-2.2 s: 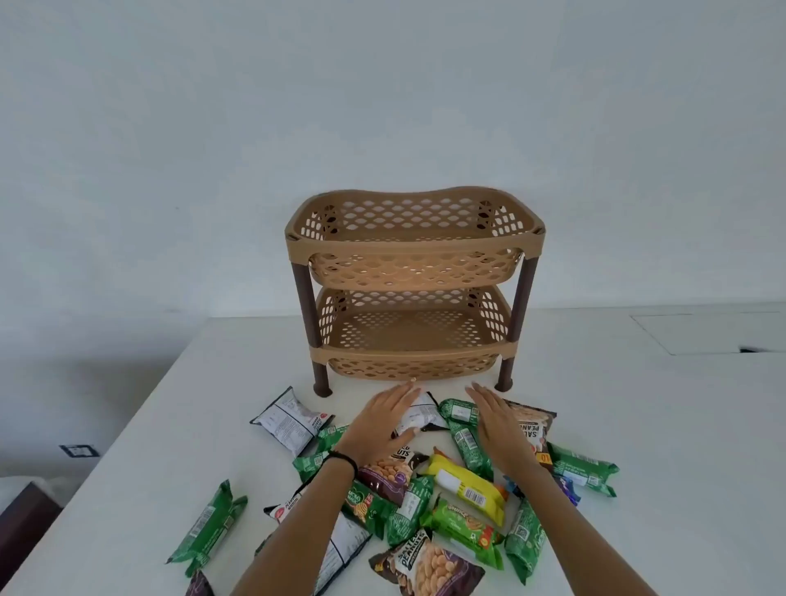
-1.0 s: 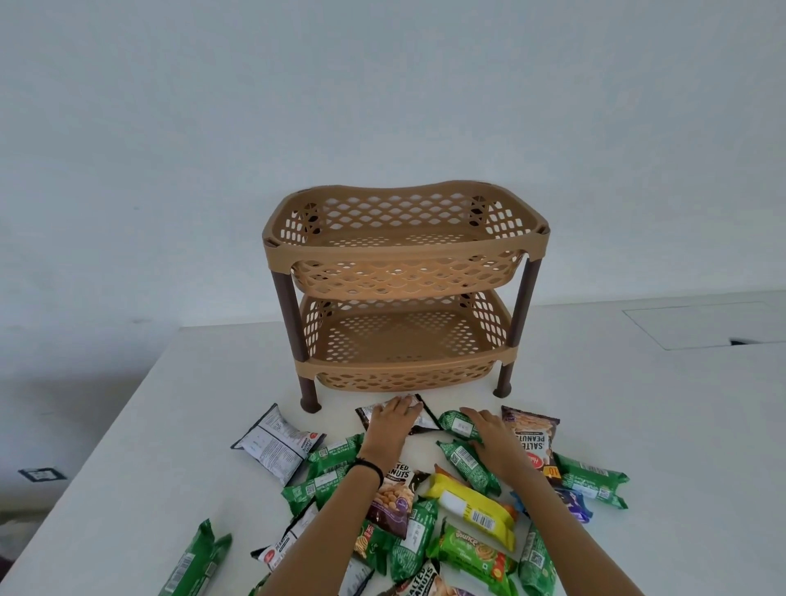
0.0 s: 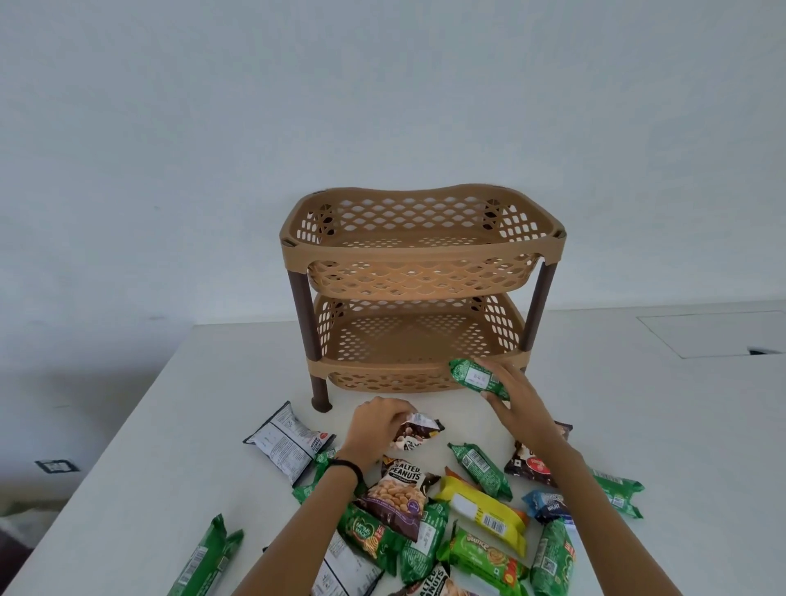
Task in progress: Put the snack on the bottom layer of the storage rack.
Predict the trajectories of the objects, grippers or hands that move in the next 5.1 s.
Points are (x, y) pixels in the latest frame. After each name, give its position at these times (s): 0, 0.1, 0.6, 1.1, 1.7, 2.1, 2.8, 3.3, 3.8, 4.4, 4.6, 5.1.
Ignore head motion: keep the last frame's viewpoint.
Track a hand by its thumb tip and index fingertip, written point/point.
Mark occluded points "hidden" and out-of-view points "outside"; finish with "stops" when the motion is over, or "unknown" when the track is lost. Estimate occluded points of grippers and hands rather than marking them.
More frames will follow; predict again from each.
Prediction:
salted peanuts packet: (413, 431) (413, 425) (395, 361) (388, 334) (385, 349) (378, 352) (380, 351) (368, 349) stops
green biscuit pack: (478, 379) (478, 368) (449, 325) (431, 338) (425, 356) (422, 363) stops
green biscuit pack: (480, 471) (480, 471) (480, 471) (480, 471) (480, 471) (480, 471) (480, 471) (480, 471) (480, 471) (475, 463) (474, 458) (479, 375)
green biscuit pack: (324, 463) (324, 463) (324, 463) (324, 463) (324, 463) (324, 463) (324, 463) (324, 463) (324, 463) (356, 453) stops
left hand: (405, 406)/(415, 406) (406, 401)/(415, 400) (380, 346)/(382, 342) (376, 316)/(377, 315) (373, 344)/(373, 340) (364, 328)/(362, 329) (377, 332)/(372, 330) (387, 375)/(385, 350) (394, 413)/(395, 382) (353, 451)/(353, 425) (357, 451)/(356, 430) (357, 454)/(360, 426)
right hand: (486, 392)/(478, 356) (485, 383)/(479, 346) (451, 338)/(453, 308) (434, 348)/(432, 322) (431, 364)/(428, 342) (429, 359)/(429, 348) (429, 348)/(414, 346) (469, 372)/(449, 358) (474, 450)/(467, 431) (474, 476)/(473, 439) (476, 470)/(468, 433) (476, 389)/(474, 351)

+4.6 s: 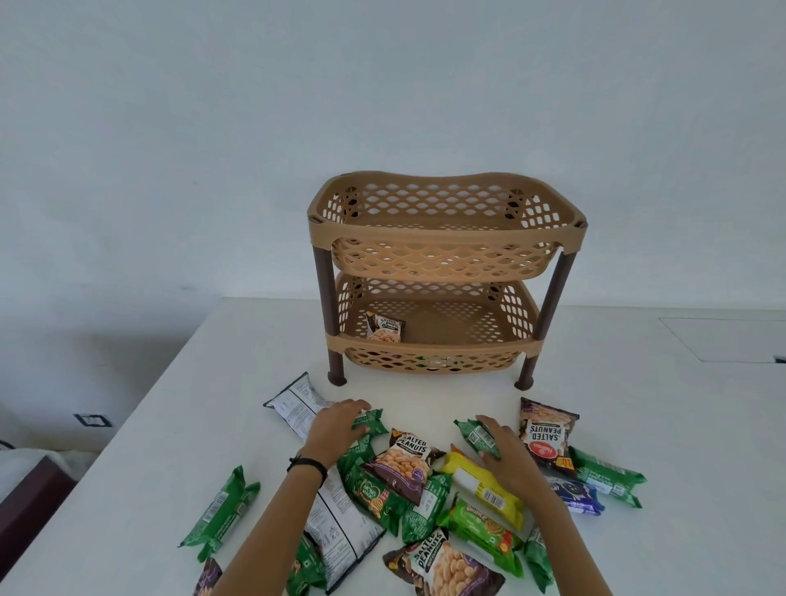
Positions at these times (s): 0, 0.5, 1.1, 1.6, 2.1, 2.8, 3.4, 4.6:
green biscuit pack: (479, 437) (490, 358) (478, 306) (479, 337) stops
green biscuit pack: (367, 421) (367, 419) (437, 336) (443, 325) (444, 330) (428, 321) stops
left hand: (368, 422)/(368, 402) (368, 424)/(373, 400) (436, 346)/(437, 317) (441, 335)/(442, 314) (436, 331)/(443, 316) (403, 338)/(413, 323) (333, 394)/(329, 368) (313, 412)/(284, 393)
right hand: (480, 449)/(476, 414) (486, 372)/(487, 335) (478, 318)/(478, 290) (485, 342)/(483, 324) (484, 346)/(480, 324) (491, 316)/(483, 309) (441, 372)/(426, 367) (386, 446)/(408, 456)

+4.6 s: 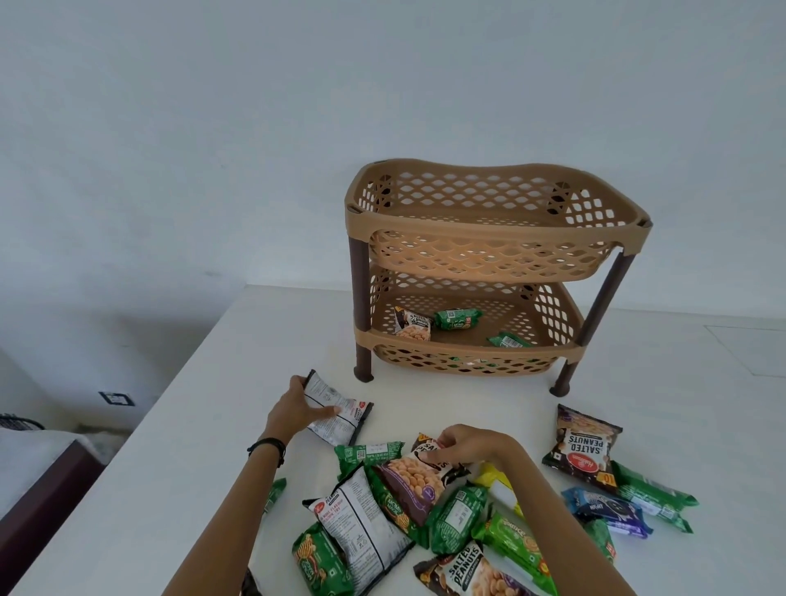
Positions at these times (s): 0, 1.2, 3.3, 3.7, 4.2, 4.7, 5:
white-backed snack packet: (336, 410) (403, 364) hidden (462, 301) stops
salted peanuts packet: (420, 474) (475, 388) (506, 324) (513, 316) stops
left hand: (340, 409)/(309, 388) (401, 359)/(395, 330) (448, 303)/(433, 304) (461, 312)/(457, 295) (464, 353)/(465, 339) (480, 412)/(496, 395) (423, 402)/(435, 395)
right hand: (417, 450)/(439, 461) (497, 368)/(495, 359) (528, 316)/(523, 307) (540, 293)/(538, 285) (563, 345)/(554, 326) (570, 425)/(600, 411) (567, 429)/(610, 413)

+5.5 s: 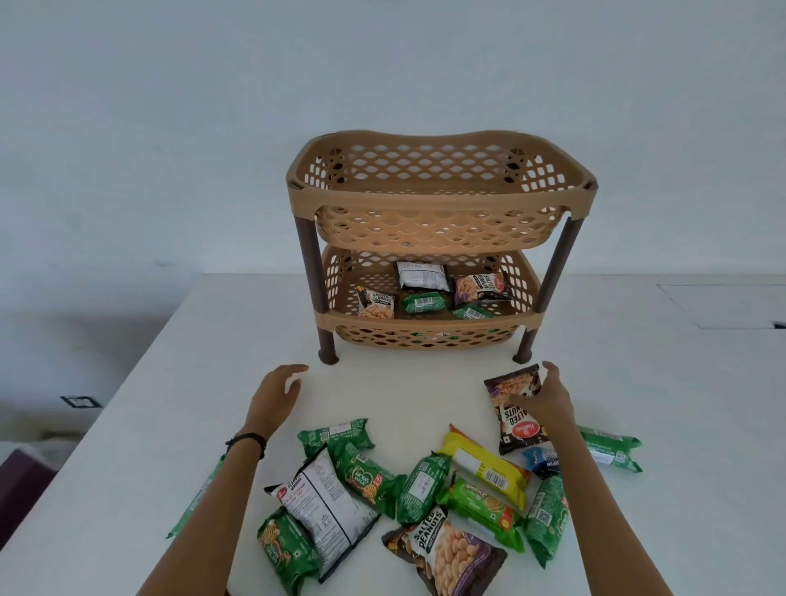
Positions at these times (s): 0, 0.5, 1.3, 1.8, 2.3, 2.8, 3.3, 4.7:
salted peanuts packet: (517, 408) (507, 404) (415, 286) (381, 272) (369, 280) stops
green biscuit pack: (367, 480) (367, 480) (367, 480) (367, 480) (367, 480) (367, 480) (367, 480) (362, 450)
left hand: (294, 382)/(306, 370) (291, 386)/(285, 365) (289, 368)/(279, 348) (283, 362)/(274, 342) (287, 360)/(278, 340) (287, 360)/(277, 340) (286, 364)/(277, 345) (324, 449)/(309, 452)
right hand: (505, 399)/(542, 366) (494, 394)/(517, 365) (411, 267)/(423, 261) (395, 269)/(400, 279) (366, 266)/(376, 268) (379, 273)/(380, 264) (367, 337)/(353, 328) (363, 471)/(349, 426)

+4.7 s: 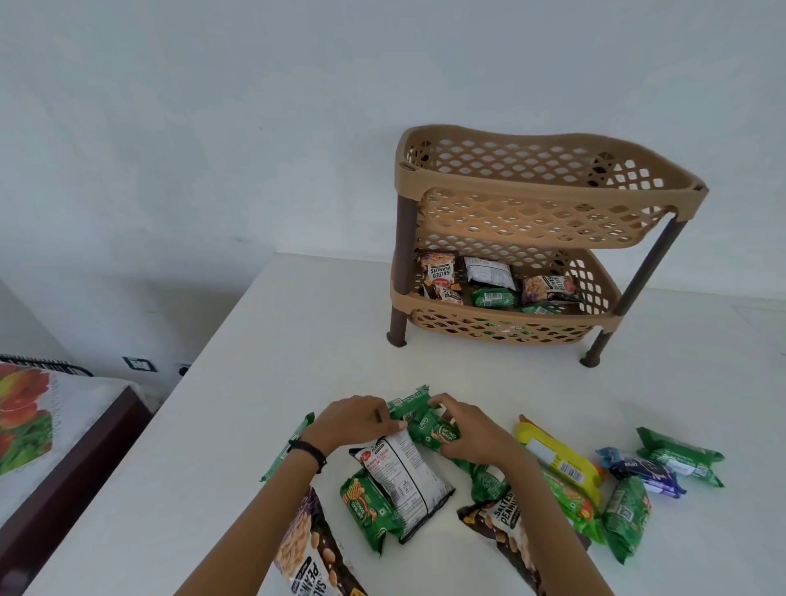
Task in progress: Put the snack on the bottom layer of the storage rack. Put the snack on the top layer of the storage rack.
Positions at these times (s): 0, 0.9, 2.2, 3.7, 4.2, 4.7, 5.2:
green biscuit pack: (434, 429) (522, 204) (521, 218) (534, 220) stops
white-backed snack packet: (403, 480) (421, 438) (474, 115) (458, 199) stops
left hand: (404, 421)/(384, 423) (423, 428)/(431, 403) (471, 114)/(452, 84) (489, 152)/(461, 179) (475, 142)/(461, 170) (375, 236)/(387, 224) (306, 388)/(313, 379)
right hand: (439, 447)/(425, 404) (517, 226)/(522, 174) (532, 187)/(511, 192) (532, 174)/(522, 175) (546, 137)/(533, 125) (451, 284)/(430, 266) (415, 386)/(389, 381)

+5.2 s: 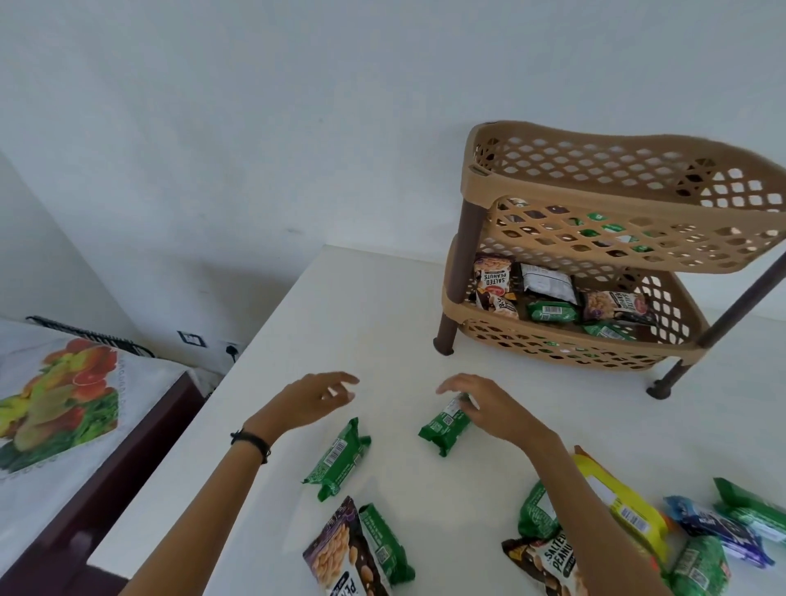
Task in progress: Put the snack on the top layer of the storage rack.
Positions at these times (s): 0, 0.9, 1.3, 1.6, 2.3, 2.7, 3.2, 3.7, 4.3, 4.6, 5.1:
green biscuit pack: (447, 425) (444, 421) (458, 372) (520, 289) (737, 170) (720, 200) (732, 199) (716, 214) (714, 233) stops
long green biscuit pack: (338, 458) (342, 449) (369, 403) (414, 354) (601, 217) (746, 113) (685, 210) (676, 215) (671, 231) stops
left hand: (352, 393)/(359, 383) (361, 447)/(358, 408) (387, 403)/(385, 373) (428, 354)/(434, 327) (613, 231)/(627, 169) (754, 127)/(760, 69) (668, 201)/(710, 191) (676, 196)/(701, 200) (730, 181)/(733, 185) (700, 206)/(731, 197) (659, 313)/(694, 260)
right hand: (463, 402)/(436, 394) (454, 429)/(437, 404) (460, 384)/(447, 351) (511, 311)/(502, 267) (718, 175)/(749, 149) (711, 211)/(732, 199) (715, 211)/(731, 202) (721, 226)/(714, 225) (748, 191)/(731, 199) (777, 184)/(735, 183) outside

